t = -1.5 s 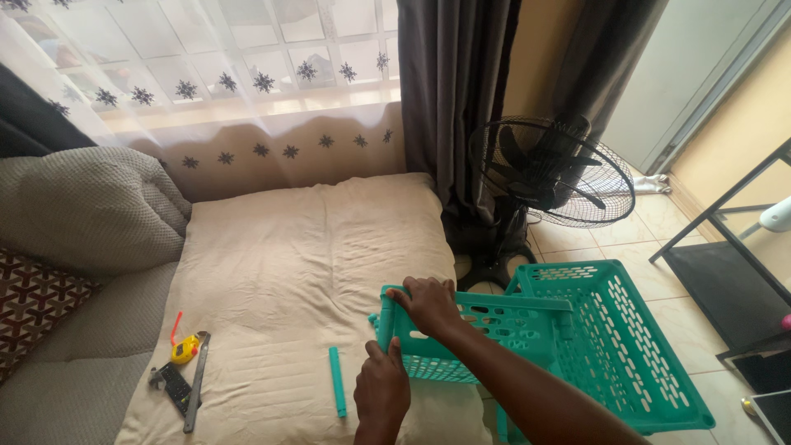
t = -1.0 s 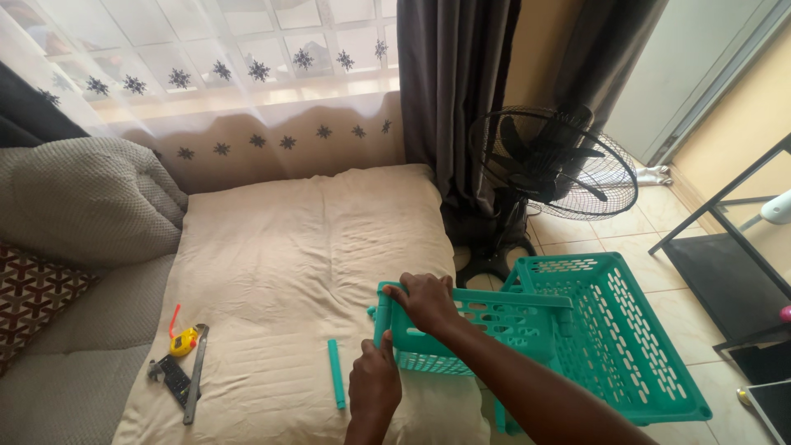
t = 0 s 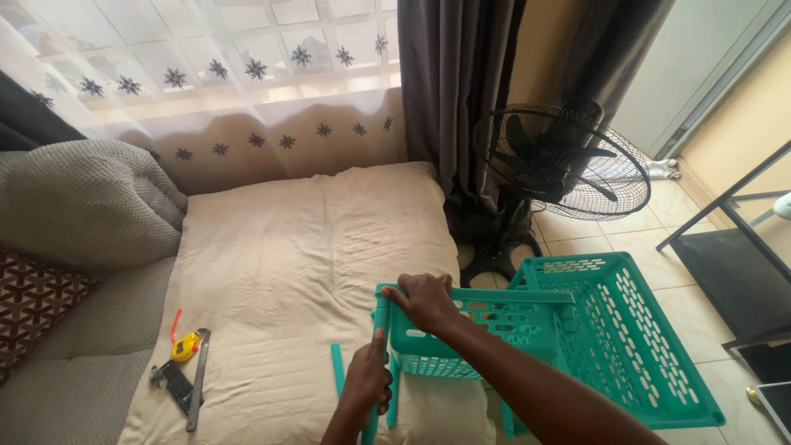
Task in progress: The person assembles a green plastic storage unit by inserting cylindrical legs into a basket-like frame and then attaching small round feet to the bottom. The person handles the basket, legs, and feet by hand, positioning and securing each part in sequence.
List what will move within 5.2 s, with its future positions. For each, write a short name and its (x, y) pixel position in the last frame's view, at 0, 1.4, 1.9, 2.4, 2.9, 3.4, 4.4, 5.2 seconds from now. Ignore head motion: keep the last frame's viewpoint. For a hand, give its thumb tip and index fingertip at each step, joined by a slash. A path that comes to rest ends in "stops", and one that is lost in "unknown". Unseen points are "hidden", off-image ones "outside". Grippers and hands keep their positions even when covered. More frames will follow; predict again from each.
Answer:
green perforated plastic basket: (480, 331) (479, 330) (458, 328) (457, 331) (450, 306) (448, 283) (444, 272) (444, 265)
green cylindrical plastic leg: (376, 368) (376, 367) (368, 364) (360, 364) (358, 294) (365, 216) (395, 194) (399, 194)
left hand: (378, 328)/(388, 362) (373, 324)/(388, 356) (366, 317)/(379, 349) (362, 316)/(378, 349) (372, 288)/(351, 288) (404, 302)/(394, 287) (445, 329)/(411, 297) (438, 323)/(413, 294)
right hand: (381, 290)/(403, 296) (389, 286)/(404, 294) (441, 277)/(467, 293) (460, 291)/(490, 305) (473, 272)/(503, 297) (490, 263)/(492, 287) (473, 266)/(459, 285) (443, 318)/(444, 290)

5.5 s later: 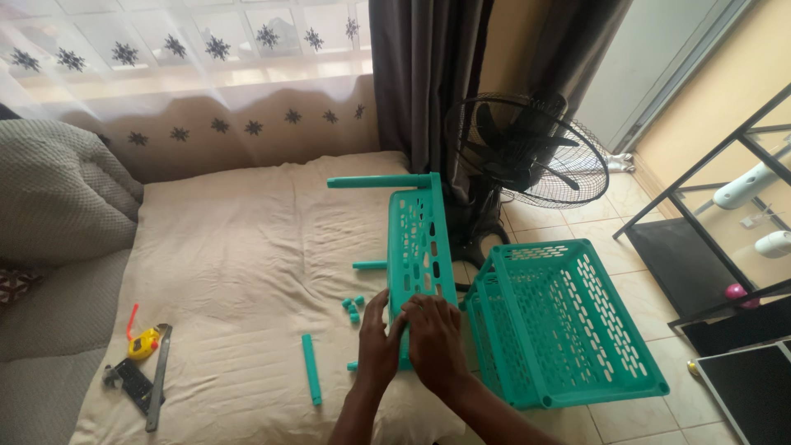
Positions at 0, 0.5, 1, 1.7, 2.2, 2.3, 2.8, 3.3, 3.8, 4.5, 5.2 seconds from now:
green perforated plastic basket: (419, 257) (419, 262) (414, 254) (418, 248) (419, 244) (419, 241) (416, 245) (416, 250) (412, 256) (416, 266) (416, 264)
green cylindrical plastic leg: (311, 368) (311, 368) (309, 354) (315, 352) (313, 352) (315, 349) (325, 326) (317, 296) (332, 290) (364, 310) (368, 347)
left hand: (403, 313)/(387, 289) (344, 360)/(334, 354) (334, 397)/(322, 388) (336, 396)/(327, 383) (337, 396)/(326, 388) (337, 395)/(328, 390) (341, 366)/(332, 360) (342, 338)/(322, 319) (349, 324)/(346, 315) (366, 311)/(365, 321) (353, 319)/(340, 340)
right hand: (413, 320)/(405, 307) (415, 329)/(405, 312) (409, 322)/(402, 307) (409, 323)/(404, 309) (410, 318)/(407, 307) (411, 317)/(407, 305) (407, 320)/(402, 307) (406, 324)/(400, 308) (416, 325)/(400, 318) (419, 302)/(435, 263) (440, 282)/(450, 265)

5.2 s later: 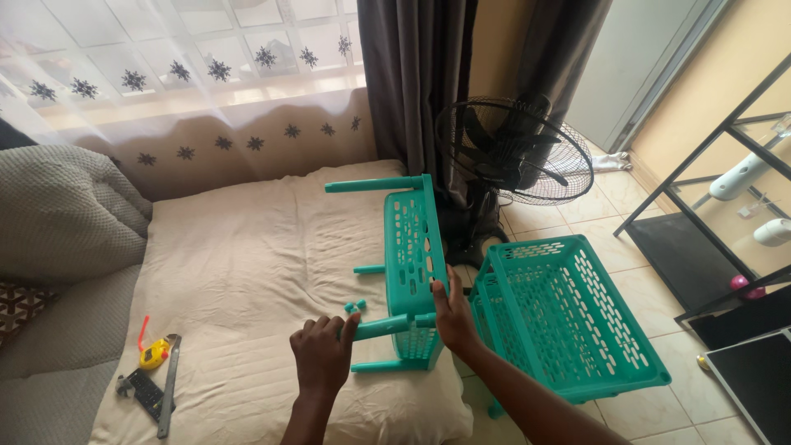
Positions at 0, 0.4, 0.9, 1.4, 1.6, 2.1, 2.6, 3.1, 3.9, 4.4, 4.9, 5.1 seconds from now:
green perforated plastic basket: (414, 265) (415, 264) (415, 265) (415, 264) (415, 264) (415, 262) (415, 263) (417, 263) (416, 261) (414, 256) (407, 254) (400, 253)
green cylindrical plastic leg: (365, 330) (372, 328) (379, 322) (379, 324) (381, 324) (381, 323) (379, 326) (379, 328) (370, 323) (361, 322) (351, 323) (338, 314)
left hand: (356, 317)/(344, 339) (367, 317)/(351, 331) (376, 310)/(357, 320) (380, 308)/(361, 324) (382, 307)/(361, 329) (384, 303)/(363, 333) (380, 306)/(360, 337) (386, 303)/(364, 326) (391, 299)/(371, 323) (414, 321)/(411, 303) (429, 346)/(411, 300) (424, 342)/(397, 295)
right hand: (437, 281)/(447, 265) (437, 282)/(447, 266) (438, 282)/(447, 265) (439, 282)/(448, 264) (439, 281)/(448, 264) (438, 282)/(449, 263) (440, 285)/(452, 268) (443, 284)/(453, 265) (441, 282)/(449, 266) (438, 277)/(446, 263) (430, 279)/(426, 279) (416, 275)/(413, 274)

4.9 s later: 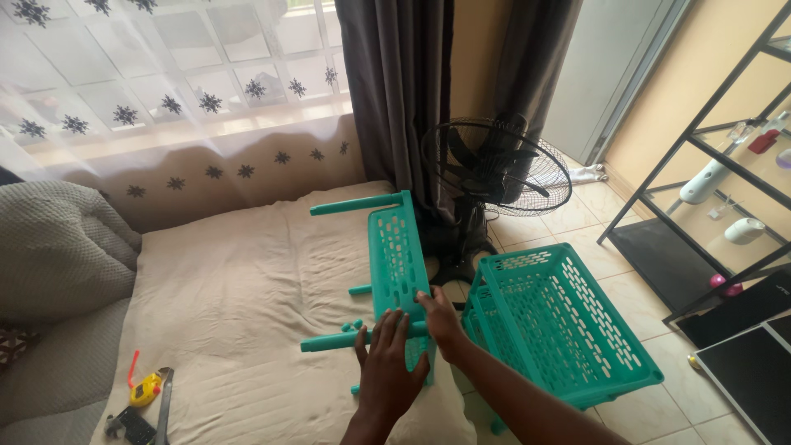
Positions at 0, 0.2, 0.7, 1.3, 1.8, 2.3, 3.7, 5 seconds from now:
green perforated plastic basket: (398, 269) (391, 269) (386, 269) (379, 291) (375, 305) (430, 355) (595, 425) (620, 319)
green cylindrical plastic leg: (349, 205) (349, 200) (384, 189) (392, 181) (388, 179) (451, 191) hidden hidden
green cylindrical plastic leg: (346, 340) (333, 331) (304, 273) (274, 257) (256, 257) (273, 289) hidden hidden
left hand: (423, 358)/(404, 314) (419, 353)/(390, 309) (394, 346)/(325, 310) (352, 345)/(303, 321) (333, 375)/(301, 333) (376, 409)/(331, 370) outside/(492, 415) (555, 295)/(536, 270)
right hand: (422, 293)/(418, 293) (408, 290)/(405, 289) (382, 269)/(378, 269) (356, 271)/(353, 266) (350, 274)/(349, 269) (394, 329)/(390, 298) outside/(777, 434) (732, 324)/(747, 326)

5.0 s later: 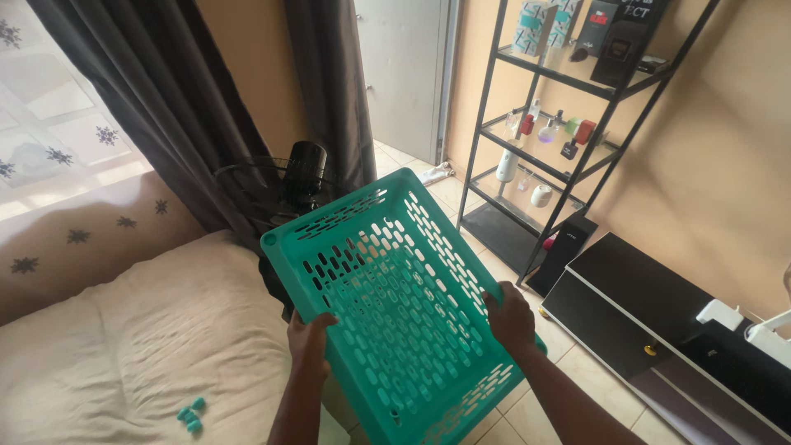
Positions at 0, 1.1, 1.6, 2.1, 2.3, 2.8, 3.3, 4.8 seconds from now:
green perforated plastic basket: (402, 319) (408, 286) (407, 289) (406, 290) (403, 292) (398, 294) (398, 294) (398, 301)
left hand: (334, 319)/(321, 298) (355, 311)/(338, 299) (355, 318)/(341, 319) (367, 327)/(348, 327) (364, 327)/(348, 328) (362, 330)/(348, 328) (361, 327)/(348, 329) (350, 341)/(351, 348)
right hand: (484, 292)/(498, 288) (469, 259)/(481, 261) (466, 265)/(478, 267) (464, 272)/(476, 273) (461, 274)/(473, 273) (459, 278)/(469, 279) (458, 278)/(469, 279) (459, 282)/(462, 278)

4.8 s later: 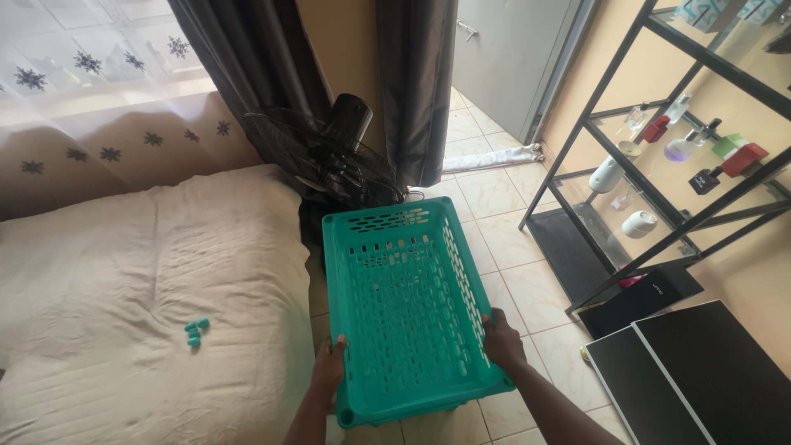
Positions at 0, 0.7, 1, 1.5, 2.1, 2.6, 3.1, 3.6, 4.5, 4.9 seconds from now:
green perforated plastic basket: (408, 309) (410, 310) (411, 312) (411, 313) (411, 314) (405, 321) (400, 330) stops
left hand: (342, 334)/(345, 337) (342, 337)/(339, 344) (342, 339)/(347, 346) (345, 338)/(343, 343) (342, 341)/(342, 348) (336, 349)/(334, 359) (331, 361)/(328, 367) (330, 362)/(326, 370) (330, 372)/(311, 360) (328, 345)/(315, 319)
right hand: (485, 315)/(493, 308) (487, 319)/(497, 316) (485, 319)/(495, 317) (484, 322)/(494, 317) (482, 324)/(494, 319) (479, 329)/(489, 324) (475, 334)/(484, 329) (474, 336)/(483, 331) (473, 340)/(485, 321) (466, 309)/(459, 279)

